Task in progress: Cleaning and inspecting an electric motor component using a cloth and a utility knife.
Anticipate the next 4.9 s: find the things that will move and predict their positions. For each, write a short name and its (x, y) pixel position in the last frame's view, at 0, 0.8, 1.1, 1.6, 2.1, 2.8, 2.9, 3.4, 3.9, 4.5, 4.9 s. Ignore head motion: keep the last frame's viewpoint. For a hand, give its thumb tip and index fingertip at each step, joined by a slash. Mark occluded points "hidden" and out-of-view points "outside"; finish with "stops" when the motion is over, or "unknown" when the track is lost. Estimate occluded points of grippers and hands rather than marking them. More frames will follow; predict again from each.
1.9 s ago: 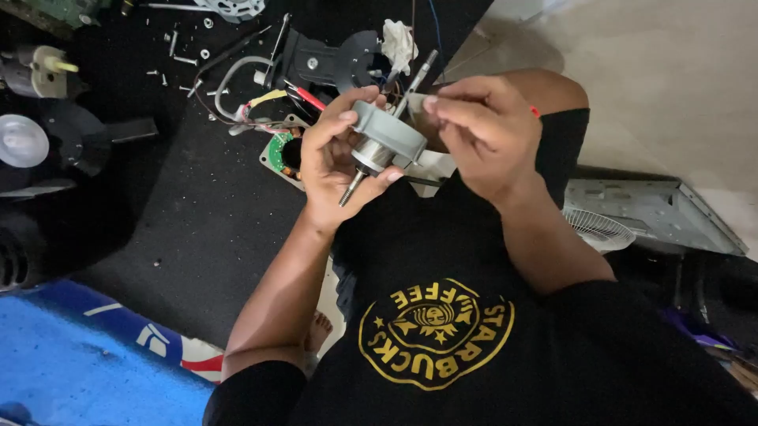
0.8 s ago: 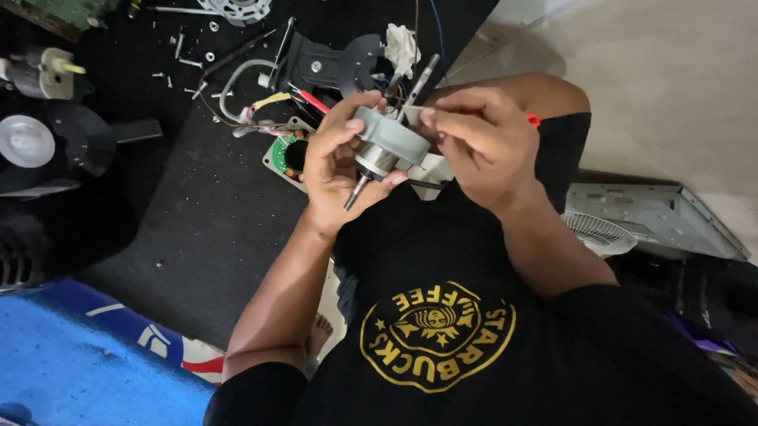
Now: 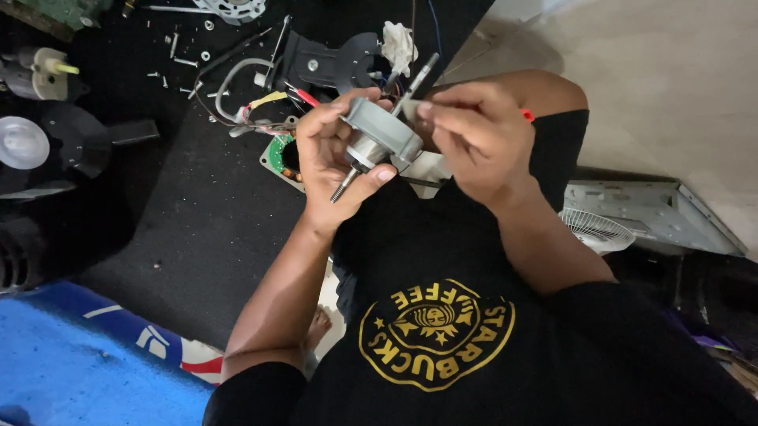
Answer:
left hand: (394, 172)/(342, 108) (394, 172)/(340, 109) (395, 174)/(343, 116) (397, 174)/(345, 115) (397, 170)/(342, 106) (384, 165)/(338, 99) (382, 164)/(336, 96) (377, 162)/(337, 98) (387, 166)/(341, 99) stops

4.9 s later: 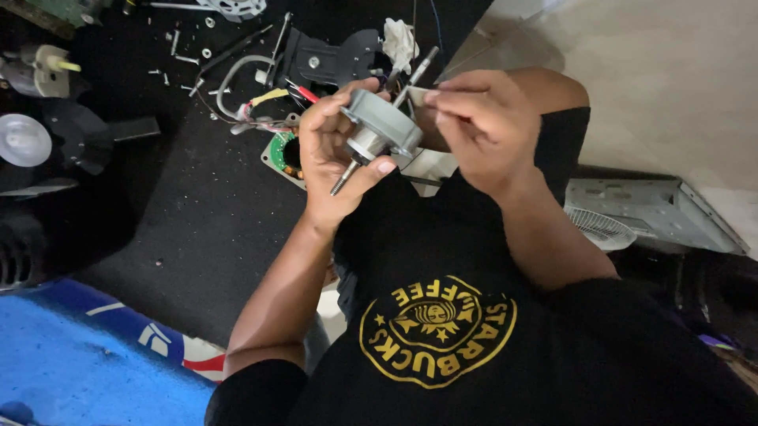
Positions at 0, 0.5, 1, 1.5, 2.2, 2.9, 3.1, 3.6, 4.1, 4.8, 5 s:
gray motor housing with rotor and shaft: (380, 124) (326, 111) (340, 114) (347, 113) (365, 120) (390, 144) (399, 146) (381, 135) (376, 123) stops
red utility knife: (422, 97) (475, 56) (437, 6) (446, 35) stops
crumpled white cloth: (399, 43) (399, 43) (399, 43) (395, 40) (404, 85) (413, 123) (428, 120) (450, 95) (450, 95) (450, 116) (450, 119)
left hand: (394, 165)/(346, 100) (340, 152)/(277, 83) (353, 155)/(294, 85) (361, 154)/(307, 83) (371, 156)/(331, 86) (389, 176)/(368, 114) (396, 182)/(382, 116) (377, 167)/(354, 92) (368, 154)/(355, 76) stops
right hand: (437, 108)/(433, 97) outside outside (406, 47)/(403, 33) (409, 102)/(394, 91) (417, 130)/(417, 114) (430, 131)/(427, 113) (458, 97)/(458, 85) (452, 100)/(455, 88) (448, 118)/(464, 107) (448, 122)/(463, 109)

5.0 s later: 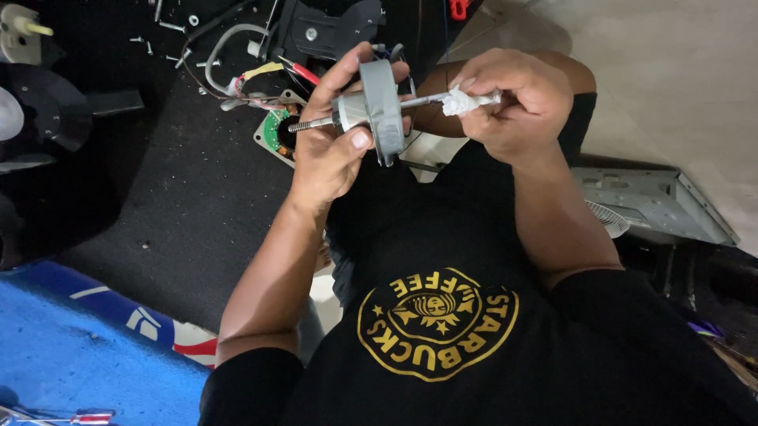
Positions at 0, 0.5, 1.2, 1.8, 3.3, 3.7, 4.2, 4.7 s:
gray motor housing with rotor and shaft: (379, 108) (392, 122) (335, 99) (335, 103) (361, 124) stops
red utility knife: (458, 8) (458, 8) outside outside (460, 95) stops
crumpled white cloth: (464, 101) (460, 91) (397, 23) stops
left hand: (374, 137)/(361, 50) (398, 157)/(372, 69) (354, 130)/(291, 53) (357, 133)/(287, 55) (381, 153)/(327, 90) (384, 153)/(331, 89) stops
right hand: (455, 104)/(473, 90) (445, 100)/(454, 86) outside outside (458, 108)/(450, 64) (454, 117)/(464, 49) (447, 115)/(447, 59) (448, 117)/(446, 61)

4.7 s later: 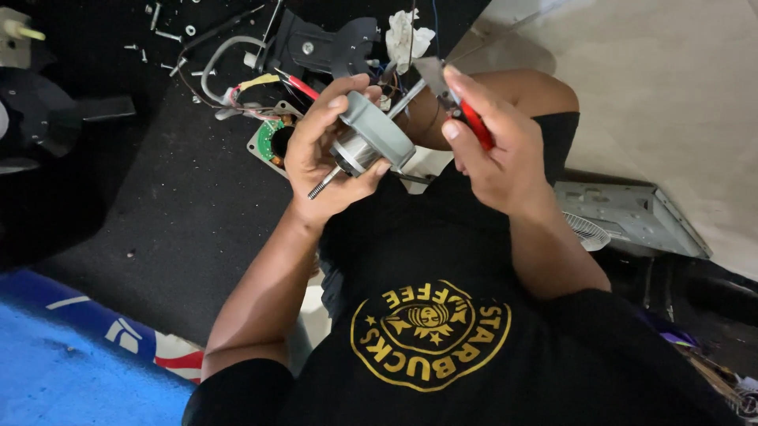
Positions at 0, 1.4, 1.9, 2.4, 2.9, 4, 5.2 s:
red utility knife: (464, 114) (455, 117) (439, 98) (429, 91) (423, 91) (430, 83) (452, 116)
left hand: (388, 162)/(344, 100) (394, 161)/(345, 102) (392, 161)/(342, 100) (385, 156)/(329, 92) stops
right hand: (450, 129)/(451, 77) (454, 114)/(444, 93) (456, 118)/(443, 96) (451, 119)/(437, 97) (447, 119)/(433, 97) (447, 114)/(440, 91) (439, 126)/(440, 88)

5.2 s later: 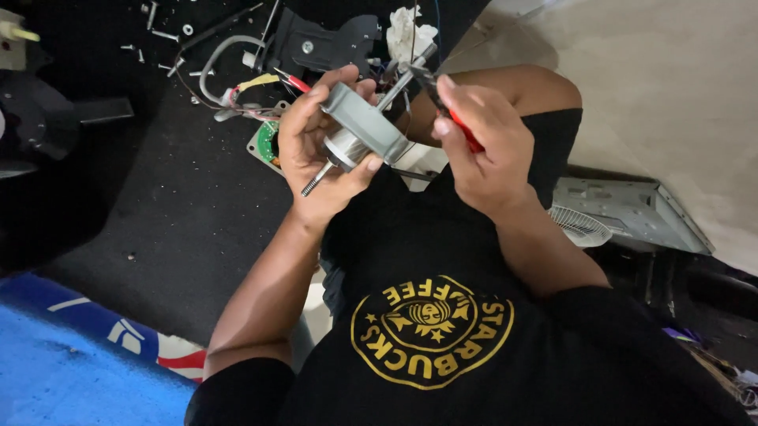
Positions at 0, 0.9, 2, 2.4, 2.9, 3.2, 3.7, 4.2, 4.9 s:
gray motor housing with rotor and shaft: (362, 127) (363, 128) (376, 138) (375, 136) (386, 141) (386, 142) (384, 142) (383, 137) (368, 127)
red utility knife: (452, 115) (436, 94) (444, 100) (442, 99) (456, 115) (456, 116) (450, 123) (474, 118) (444, 136)
left hand: (383, 156)/(324, 92) (384, 158)/(326, 94) (396, 168)/(346, 112) (396, 165)/(346, 113) (403, 163)/(368, 125) (403, 163)/(373, 127) (402, 165)/(369, 128) (401, 165)/(363, 116) (392, 156)/(330, 98)
right hand: (440, 124)/(440, 86) (446, 113)/(443, 94) (448, 118)/(445, 95) (444, 119)/(442, 97) (454, 112)/(451, 87) (456, 115)/(450, 88) (451, 119)/(441, 98) (458, 116)/(460, 84) (430, 138)/(434, 107)

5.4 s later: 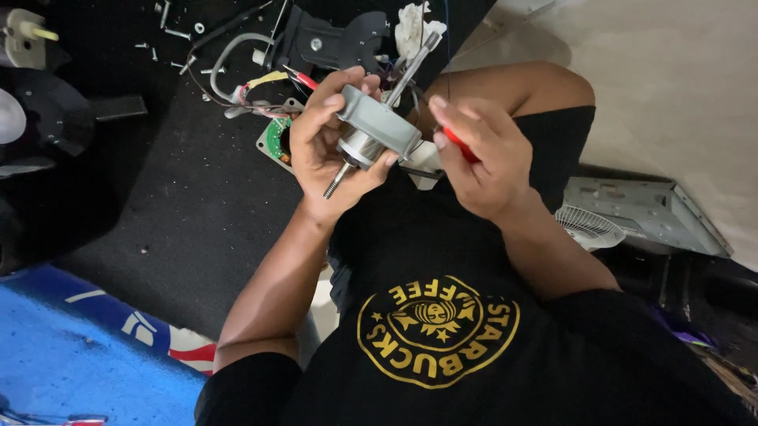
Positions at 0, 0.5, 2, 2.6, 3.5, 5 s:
left hand: (399, 153)/(337, 99) (399, 153)/(340, 102) (399, 155)/(356, 110) stops

